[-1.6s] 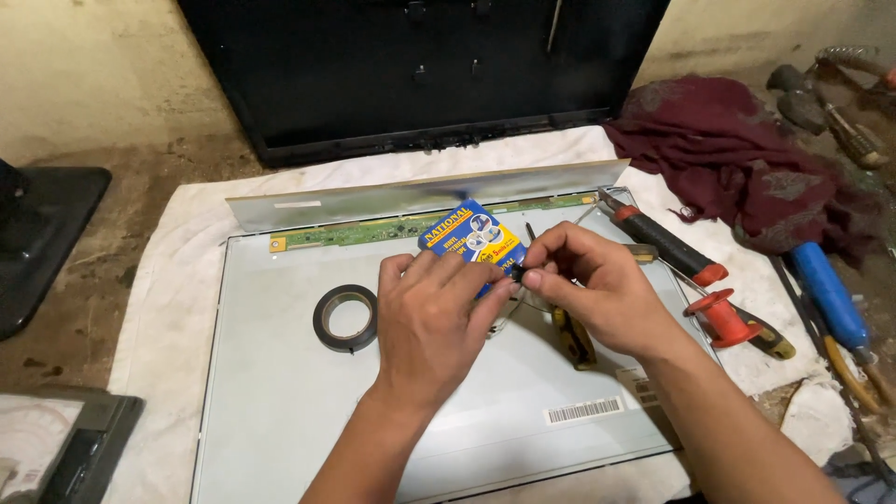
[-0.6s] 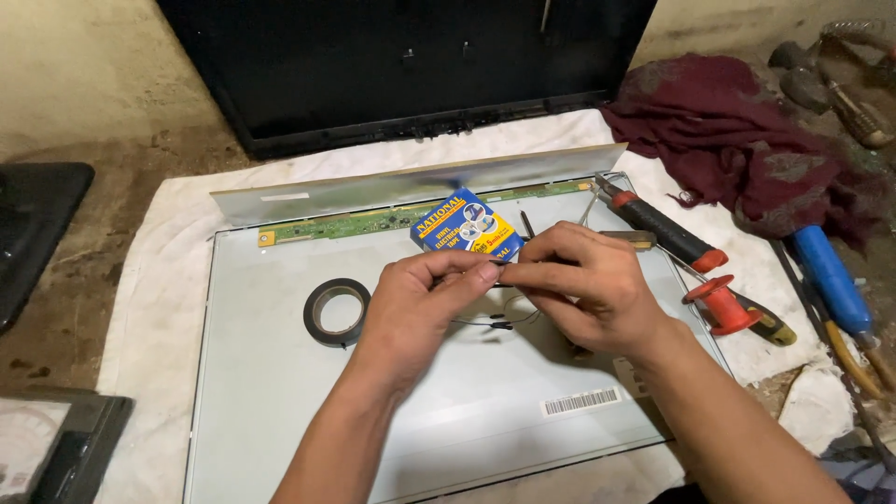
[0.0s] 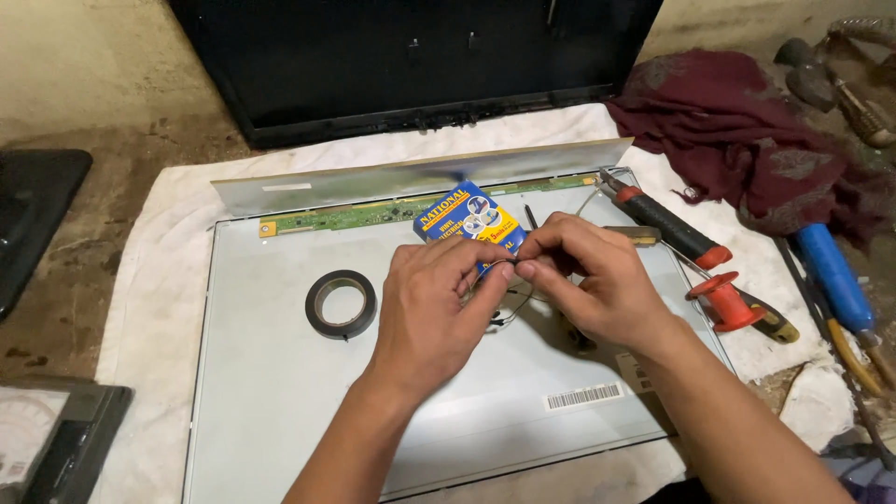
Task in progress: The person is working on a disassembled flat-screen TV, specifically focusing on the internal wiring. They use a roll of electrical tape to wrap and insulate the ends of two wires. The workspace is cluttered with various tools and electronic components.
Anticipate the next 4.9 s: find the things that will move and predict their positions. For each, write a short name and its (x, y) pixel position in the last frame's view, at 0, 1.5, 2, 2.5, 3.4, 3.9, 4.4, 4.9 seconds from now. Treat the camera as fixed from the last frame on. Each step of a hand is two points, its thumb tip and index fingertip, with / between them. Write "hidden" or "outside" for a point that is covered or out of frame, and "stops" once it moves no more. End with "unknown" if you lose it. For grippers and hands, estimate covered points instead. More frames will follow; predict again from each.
black electrical tape roll: (340, 304) (340, 304) (340, 304) (348, 303) outside outside outside outside
bundle of thin gray wires: (511, 290) (503, 300) (494, 289) (486, 305) (496, 323) stops
left hand: (509, 270)/(512, 260) (477, 258)/(487, 232) (453, 283)/(461, 202) (340, 311)/(343, 286) outside outside outside outside
right hand: (522, 263)/(521, 259) (517, 264)/(513, 260) (511, 275)/(508, 256) (513, 267)/(503, 250) outside outside outside outside

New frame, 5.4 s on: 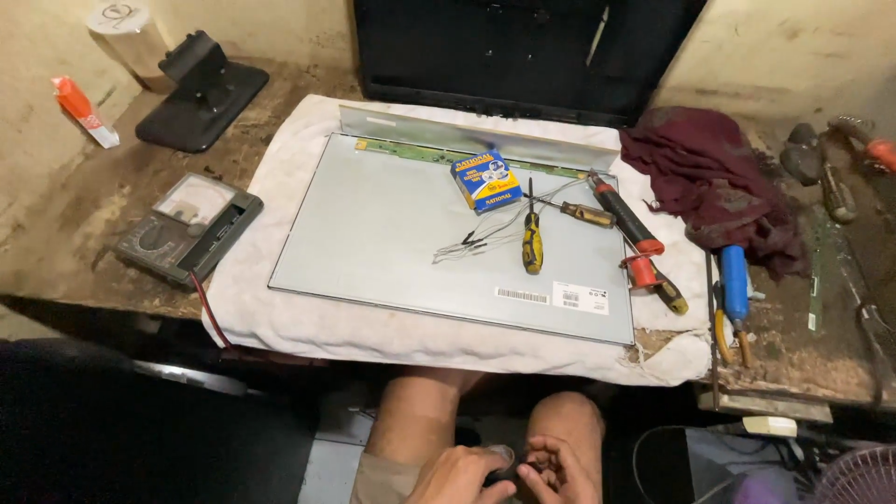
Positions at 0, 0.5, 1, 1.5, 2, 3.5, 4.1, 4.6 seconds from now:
black electrical tape roll: (498, 461) (490, 442) (510, 485) outside (371, 492) (390, 184) stops
bundle of thin gray wires: (483, 235) (483, 235) (483, 235) (483, 235) (483, 235) (471, 246) (496, 210) (470, 186)
short strip of black tape: hidden hidden hidden hidden hidden hidden (529, 171) (487, 147)
left hand: (509, 486)/(507, 471) (508, 476)/(495, 460) outside/(516, 498) outside outside/(364, 495) (446, 239)/(447, 247) (477, 183)/(481, 177) (461, 163)/(461, 158)
right hand: (520, 469)/(531, 445) (524, 455)/(520, 461) outside outside (676, 462)/(676, 466) (486, 227)/(476, 207) (522, 191)/(525, 162) (489, 172)/(487, 129)

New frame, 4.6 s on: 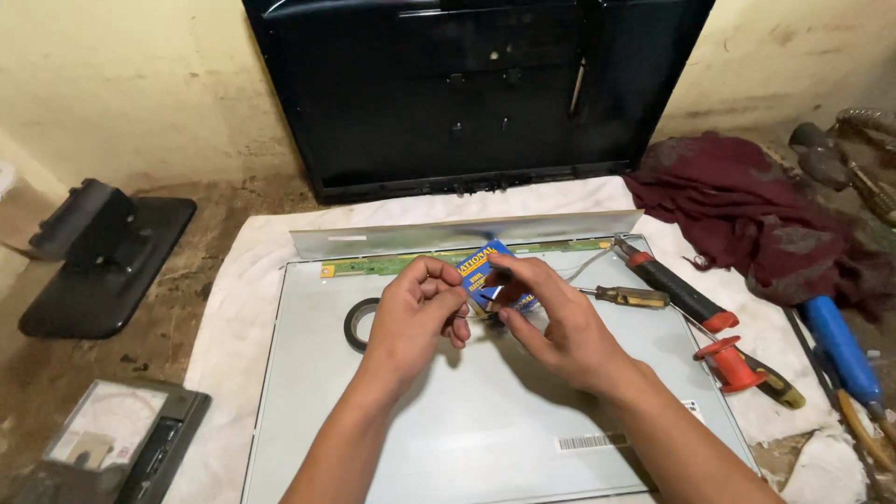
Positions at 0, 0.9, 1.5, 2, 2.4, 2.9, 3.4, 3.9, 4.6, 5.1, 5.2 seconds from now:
bundle of thin gray wires: (476, 307) (513, 336) (519, 339) (505, 333) (506, 339) (506, 346) (503, 338) stops
short strip of black tape: (498, 277) (551, 275) (566, 283) (523, 316) (520, 315) (516, 315) (513, 314) (507, 317) (508, 301) stops
left hand: (462, 293)/(460, 283) (494, 320)/(500, 320) (497, 323)/(503, 323) (491, 313)/(499, 313) (494, 325)/(505, 328) (499, 341)/(501, 347) (489, 329)/(492, 332) (489, 321)/(499, 321) (489, 320)/(497, 314) (488, 308)/(492, 304) (486, 310)/(488, 309)
right hand: (508, 306)/(495, 255) (545, 291)/(538, 263) (559, 283)/(556, 294) (527, 314)/(520, 325) (515, 331)/(526, 339) (511, 340)/(523, 344) (517, 318)/(516, 310) (513, 319)/(513, 317) (512, 322)/(516, 282) (515, 312)/(531, 294) (513, 319)/(529, 305)

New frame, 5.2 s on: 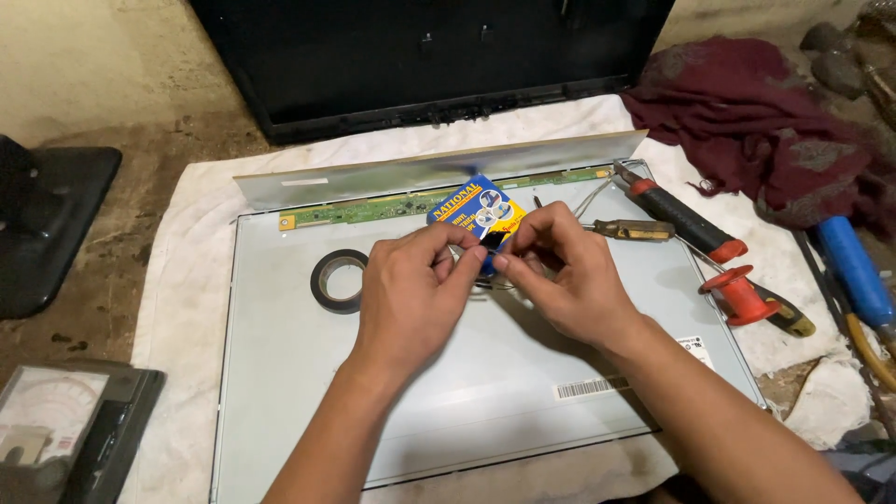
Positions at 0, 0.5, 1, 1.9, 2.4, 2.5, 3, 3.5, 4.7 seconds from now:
short strip of black tape: (494, 244) (492, 237) (489, 259) (491, 264) (492, 266) (492, 261) (490, 238) hidden hidden
left hand: (471, 255)/(474, 254) (472, 256)/(470, 247) (475, 261)/(478, 253) (477, 261)/(487, 261) (472, 262)/(488, 263) (472, 260)/(493, 258) (479, 261)/(491, 267) (474, 256)/(469, 265) (476, 246)/(470, 266)
right hand: (502, 263)/(521, 246) (497, 257)/(489, 244) (498, 254)/(486, 246) (505, 259)/(500, 251) (504, 260)/(489, 255) (507, 258)/(500, 252) (511, 241)/(523, 226) (497, 247)/(493, 244) outside

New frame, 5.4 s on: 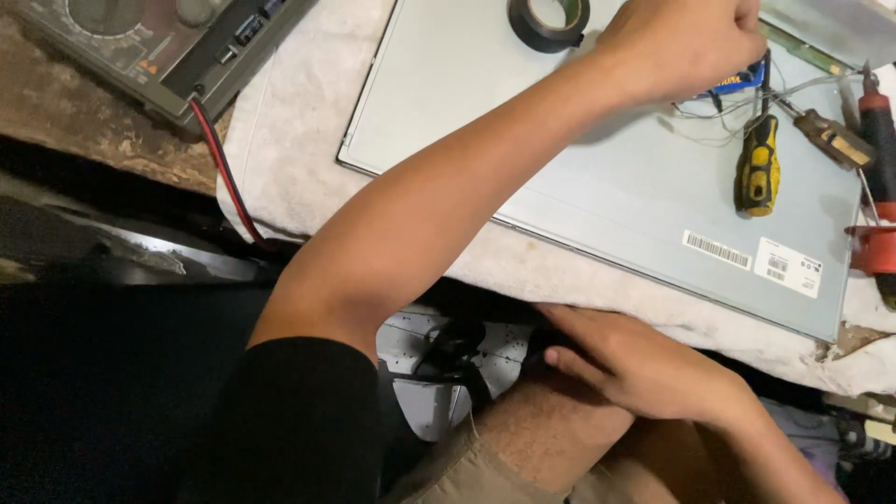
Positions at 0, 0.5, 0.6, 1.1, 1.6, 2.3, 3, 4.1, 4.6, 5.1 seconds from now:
bundle of thin gray wires: (711, 109) (736, 80) (728, 84) (732, 93) (725, 82) (737, 81) (741, 78) stops
left hand: (746, 39)/(724, 65) (749, 33)/(729, 46) (752, 39)/(732, 48) (734, 62)/(733, 61) (734, 60)/(729, 61) (744, 49)/(734, 66) (749, 60)/(740, 63) (758, 25)/(751, 48) (759, 35)/(754, 46) (763, 30)/(763, 18)
right hand: (546, 345)/(533, 327) (810, 11)/outside (782, 31)/(780, 8) (776, 42)/(774, 54) (766, 52)/(766, 49) (779, 46)/(779, 46) (778, 45)/(771, 50) (796, 35)/(782, 35) (794, 33)/(816, 22) (773, 36)/(775, 30)

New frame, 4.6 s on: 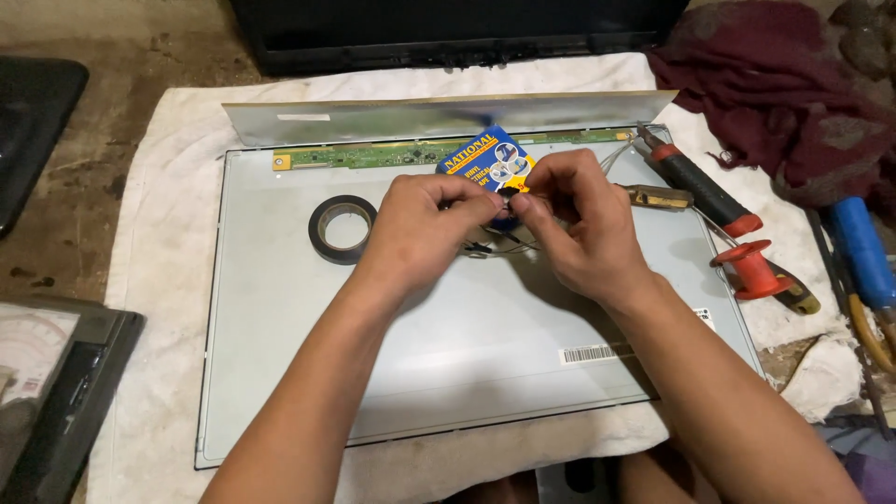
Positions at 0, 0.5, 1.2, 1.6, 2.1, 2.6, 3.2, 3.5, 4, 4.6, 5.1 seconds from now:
bundle of thin gray wires: (501, 238) (501, 238) (493, 237) (508, 235) (499, 235) (500, 236) (497, 240) (506, 249) (527, 244) (520, 251) (532, 268)
red and black cutting pliers: (697, 185) (697, 185) (697, 185) (697, 185) (697, 185) (697, 185) (697, 185) (697, 185) (682, 182) (722, 234) hidden
yellow and black screwdriver: (631, 302) (631, 302) (631, 302) (631, 302) (631, 302) (631, 302) (631, 302) (631, 302) (631, 302) (696, 267) hidden
brown-handled screwdriver: (657, 197) (657, 197) (657, 197) (657, 197) (657, 197) (657, 197) (657, 197) (657, 197) (657, 197) (678, 169) (693, 149)
red solder spool: (752, 269) (752, 269) (752, 269) (752, 269) (752, 269) (752, 269) (752, 269) (752, 269) (751, 279) (750, 291) hidden
screwdriver with worn black and yellow grip: (795, 293) (795, 293) (795, 293) (795, 293) (795, 293) (795, 293) (795, 293) (795, 293) (808, 300) (827, 312) hidden
left hand: (500, 202)/(506, 206) (492, 209)/(493, 193) (485, 202)/(499, 205) (502, 209)/(510, 206) (482, 202)/(494, 208) (486, 213)/(493, 208) (488, 202)/(484, 209) (493, 200)/(476, 225) (476, 226)/(465, 231) (476, 208)/(465, 214) (503, 302)/(473, 304)
right hand: (523, 195)/(530, 184) (511, 200)/(507, 199) (508, 209)/(503, 199) (518, 201)/(523, 201) (515, 198)/(510, 194) (515, 203)/(513, 197) (511, 200)/(515, 195) (514, 195)/(518, 196) (658, 185)/(669, 162) (594, 274)/(611, 212) (720, 205)/(721, 142)

